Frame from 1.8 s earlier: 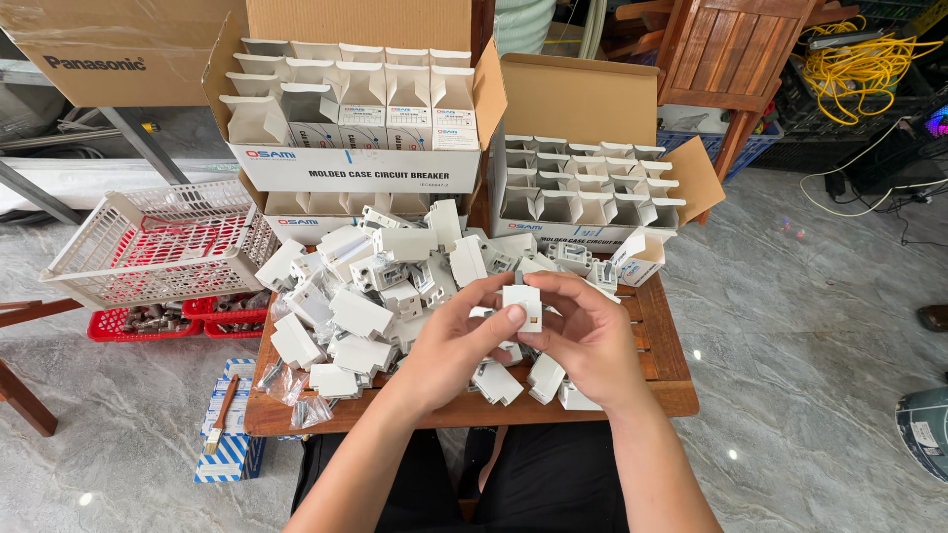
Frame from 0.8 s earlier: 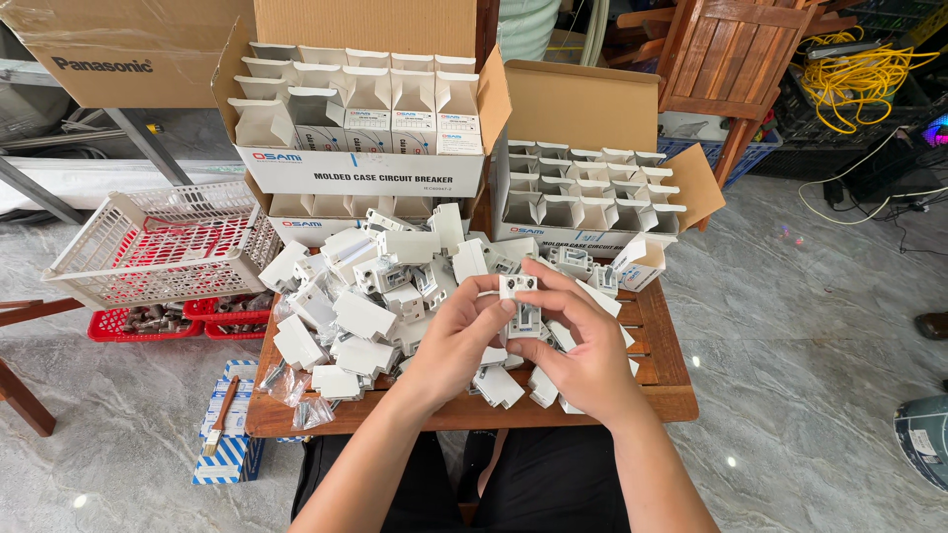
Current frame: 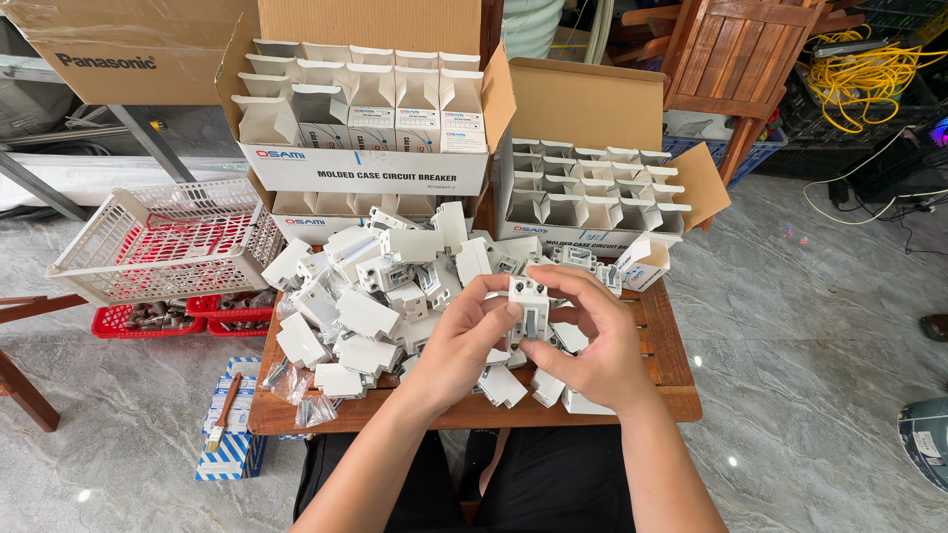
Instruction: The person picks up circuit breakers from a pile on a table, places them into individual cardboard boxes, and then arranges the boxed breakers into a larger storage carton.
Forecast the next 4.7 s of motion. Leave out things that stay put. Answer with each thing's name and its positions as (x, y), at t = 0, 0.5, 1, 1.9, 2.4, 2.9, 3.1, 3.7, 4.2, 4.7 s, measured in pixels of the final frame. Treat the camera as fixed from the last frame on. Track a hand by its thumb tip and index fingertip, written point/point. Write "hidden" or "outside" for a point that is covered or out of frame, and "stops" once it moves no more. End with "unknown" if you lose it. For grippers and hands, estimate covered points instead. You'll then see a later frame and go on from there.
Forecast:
white circuit breaker: (529, 308) (534, 322) (524, 306) (550, 325) (624, 301) (704, 265) (692, 244) (696, 243) (687, 245) (676, 253)
left hand: (508, 309)/(521, 291) (515, 312)/(528, 297) (501, 304)/(510, 290) (537, 330)/(539, 309) (626, 283)/(602, 259) (663, 248)/(637, 248) (653, 244)/(632, 242) (639, 247)/(646, 246) stops
right hand: (521, 348)/(536, 278) (538, 318)/(543, 288) (515, 341)/(527, 301) (563, 303)/(553, 314) (628, 326)/(629, 258) (715, 268)/(708, 252) (696, 244)/(697, 232) (685, 249)/(706, 233) (678, 265)/(690, 229) (671, 271)/(672, 264)

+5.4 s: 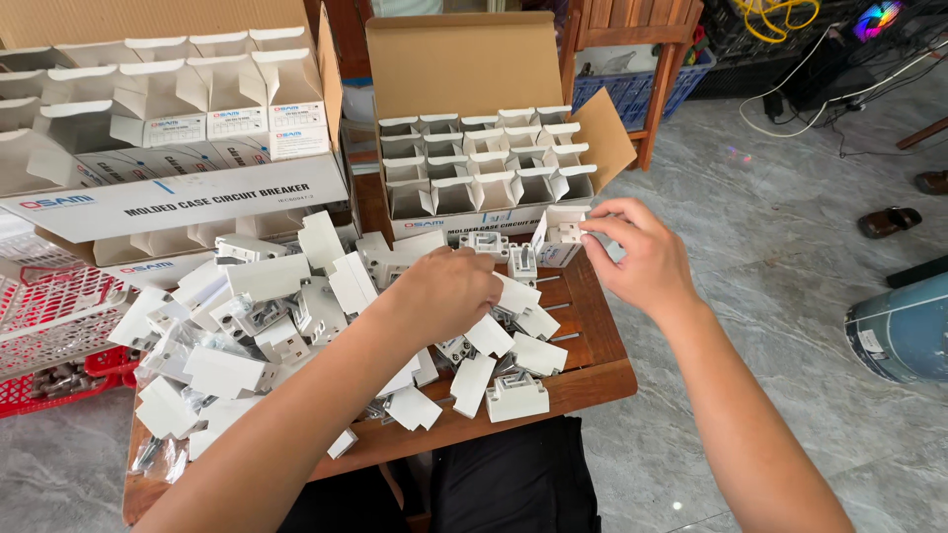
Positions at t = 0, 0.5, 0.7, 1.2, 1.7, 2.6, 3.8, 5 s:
small clear bag of screws: hidden (523, 276) (529, 313) (531, 339) (520, 351) (528, 342) (545, 218) hidden
left hand: (477, 299)/(483, 304) (510, 260)/(518, 263) (517, 291)/(524, 291) (508, 354)/(515, 315) (508, 356)/(520, 348) (515, 346)/(521, 336) (534, 223)/(535, 215) (552, 236)/(550, 235)
right hand: (586, 240)/(583, 230) (580, 284)/(564, 278) (546, 322)/(537, 302) (536, 349)/(531, 330) (530, 350)/(529, 340) (528, 348)/(528, 330) (562, 231)/(553, 227) (592, 237)/(583, 222)

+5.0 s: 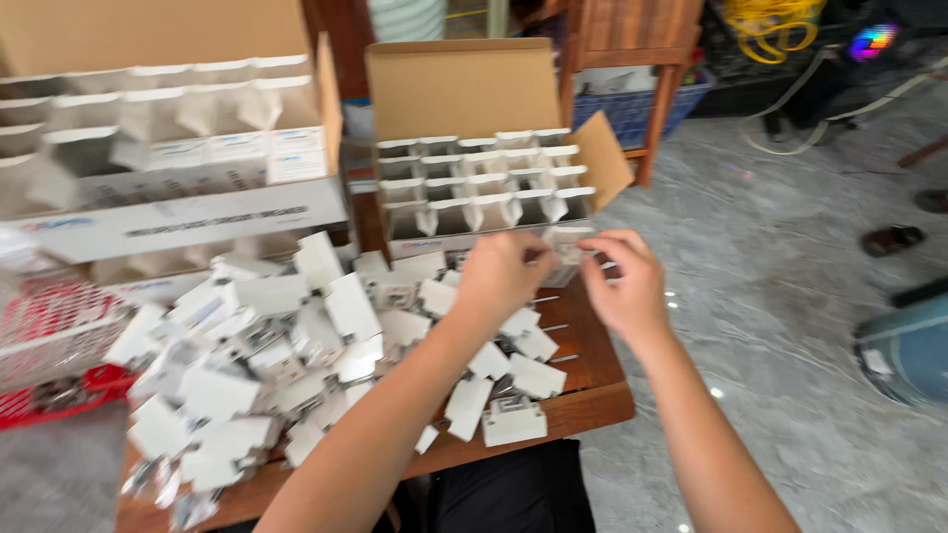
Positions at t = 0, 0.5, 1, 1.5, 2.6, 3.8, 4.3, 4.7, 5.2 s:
small white cardboard box: (564, 255) (569, 256) (561, 263) (559, 257) (222, 136) (233, 169) stops
small white cardboard box: hidden hidden hidden hidden outside outside (141, 194) (553, 282) (525, 314)
left hand: (549, 257)/(548, 255) (552, 265)/(555, 264) (547, 255)/(552, 247) (545, 269)/(542, 274) (153, 177)/(160, 154) outside (145, 179)/(116, 160) (342, 272)/(346, 266) (366, 361)/(377, 350)
right hand: (590, 258)/(580, 243) (579, 259)/(604, 222) (573, 261)/(568, 243) (571, 274)/(561, 252) (215, 159)/(193, 99) (223, 200)/(205, 192) (238, 260)/(215, 170) (561, 288)/(563, 263) (488, 327)/(502, 289)

